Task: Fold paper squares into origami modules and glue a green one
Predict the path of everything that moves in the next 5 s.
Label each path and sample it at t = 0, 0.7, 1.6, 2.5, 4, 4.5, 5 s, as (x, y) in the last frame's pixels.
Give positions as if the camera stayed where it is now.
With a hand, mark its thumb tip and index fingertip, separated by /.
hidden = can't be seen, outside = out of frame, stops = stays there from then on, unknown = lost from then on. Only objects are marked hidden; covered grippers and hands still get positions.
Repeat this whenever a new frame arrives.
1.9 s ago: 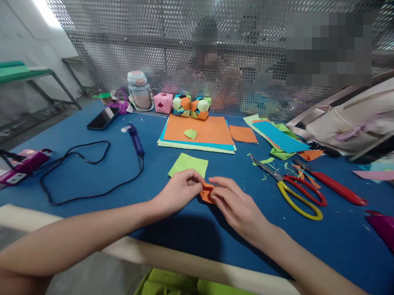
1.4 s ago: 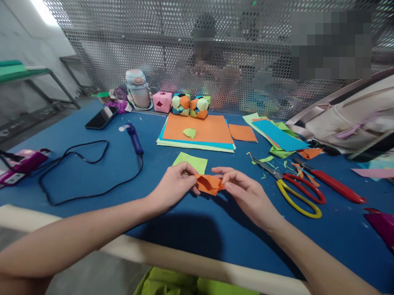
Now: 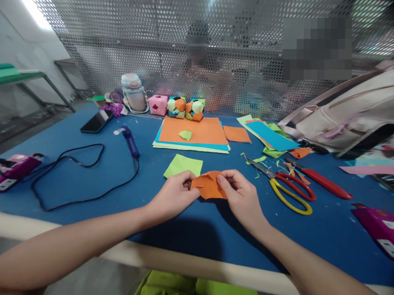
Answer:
creased orange paper square: (209, 185) (204, 184) (205, 185) (215, 192) (240, 161) stops
green paper square: (276, 129) (276, 129) (276, 129) (276, 129) (276, 129) (280, 120) (266, 124)
left hand: (197, 192)/(198, 188) (202, 182)/(206, 177) (201, 171)/(205, 175) (208, 199)/(210, 179) (211, 208)/(220, 189) unknown
right hand: (218, 177)/(218, 181) (215, 182)/(208, 178) (223, 174)/(222, 179) (219, 173)/(216, 179) (262, 142)/(258, 141) (280, 115)/(283, 113) (272, 114)/(268, 121)

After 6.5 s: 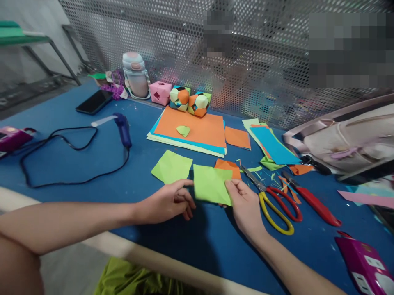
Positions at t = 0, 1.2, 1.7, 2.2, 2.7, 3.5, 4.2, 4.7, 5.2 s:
creased green paper square: (172, 167) (172, 167) (172, 167) (172, 167) (172, 167) (172, 167) (175, 164) (246, 141) (255, 153)
green paper square: (212, 184) (176, 170) (193, 175) (194, 175) (188, 165) (188, 165) (186, 162) (248, 138) (260, 152)
folded orange paper square: (302, 166) (302, 166) (302, 166) (308, 165) (260, 176) (210, 196) (200, 238) (204, 236) (205, 193)
left hand: (192, 206)/(198, 190) (178, 171)/(182, 175) (183, 187)/(196, 185) (188, 189)/(197, 180) (186, 180)/(189, 174) (208, 197)/(207, 195) (197, 234)/(208, 239) (199, 229)/(209, 233) (206, 194)/(205, 192)
right hand: (226, 182)/(222, 187) (176, 157)/(172, 154) (222, 158)/(219, 157) (316, 162)/(313, 161) (267, 169)/(261, 169) (223, 189)/(218, 190) (191, 176)/(187, 177) (252, 156)/(244, 152) (219, 185)/(217, 175)

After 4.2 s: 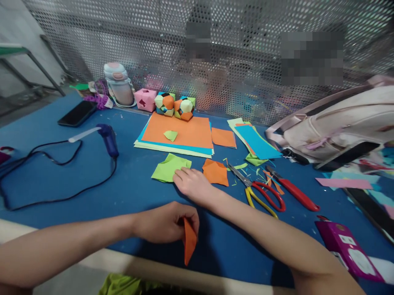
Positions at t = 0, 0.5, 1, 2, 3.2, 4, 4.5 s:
creased green paper square: (163, 170) (227, 142) (238, 152) stops
green paper square: (174, 167) (230, 139) (242, 150) stops
folded orange paper square: (190, 240) (193, 238) (191, 196) (192, 194) (187, 181) (184, 178) (181, 181)
left hand: (186, 237)/(196, 241) (187, 232)/(198, 234) (193, 196)/(192, 194) (187, 188)/(182, 185) (174, 186)/(191, 182) (174, 188)/(186, 172) (174, 190)/(188, 175)
right hand: (180, 180)/(177, 181) (234, 155)/(228, 152) (205, 186)/(203, 177) (193, 193)/(192, 178) (201, 183)/(194, 177) (193, 192)/(190, 191) (195, 194)/(184, 186)

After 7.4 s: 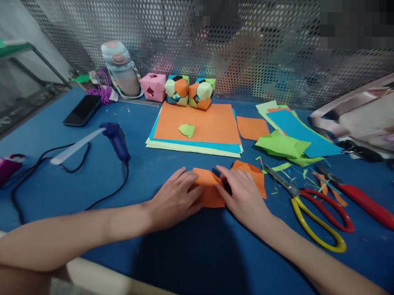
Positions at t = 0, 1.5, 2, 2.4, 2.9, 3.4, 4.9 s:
folded orange paper square: (208, 188) (195, 188) (205, 194) (202, 194) (195, 195) (190, 193) (190, 193)
left hand: (202, 202)/(201, 191) (192, 174)/(197, 173) (189, 174)/(190, 176) (189, 174)/(192, 175) (190, 172)/(192, 174) (190, 172)/(191, 174) (190, 173)/(195, 174)
right hand: (218, 183)/(214, 170) (204, 202)/(189, 194) (210, 193)/(206, 181) (215, 197)/(204, 190) (206, 206)/(192, 198) (203, 212)/(187, 203) (199, 212)/(185, 203)

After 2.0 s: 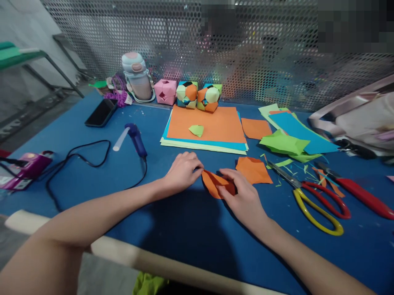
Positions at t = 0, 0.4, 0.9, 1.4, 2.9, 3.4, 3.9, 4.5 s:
folded orange paper square: (217, 185) (215, 186) (208, 187) (204, 185) (203, 185) (203, 185) (203, 185) (206, 177)
left hand: (201, 168)/(202, 171) (202, 168)/(203, 170) (203, 167)/(203, 169) (202, 167)/(203, 169) (202, 167)/(206, 169) (202, 167)/(206, 169) (201, 164)/(205, 166) (200, 189)/(210, 182)
right hand: (222, 184)/(219, 173) (227, 187)/(217, 181) (219, 195)/(207, 188) (217, 200)/(202, 192) (213, 201)/(199, 193) (213, 201)/(199, 192) (212, 201)/(198, 193) (210, 201)/(193, 191)

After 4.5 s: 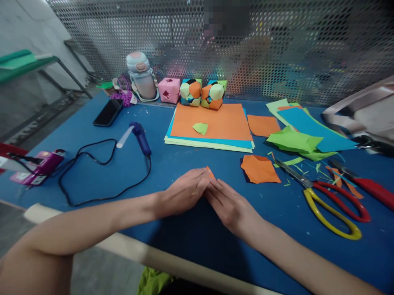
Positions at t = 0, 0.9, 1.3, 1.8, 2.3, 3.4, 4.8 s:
folded orange paper square: (210, 175) (213, 179) (213, 186) stops
left hand: (203, 186)/(214, 180) (207, 189)/(217, 178) (205, 193)/(216, 175) (206, 192)/(216, 169) (206, 193)/(216, 172) (209, 199)/(218, 168) (202, 212)/(211, 184)
right hand: (213, 199)/(197, 188) (216, 207)/(206, 194) (228, 203)/(216, 195) (239, 198)/(216, 195) (233, 198)/(218, 193) (228, 243)/(215, 211) (237, 244)/(222, 220)

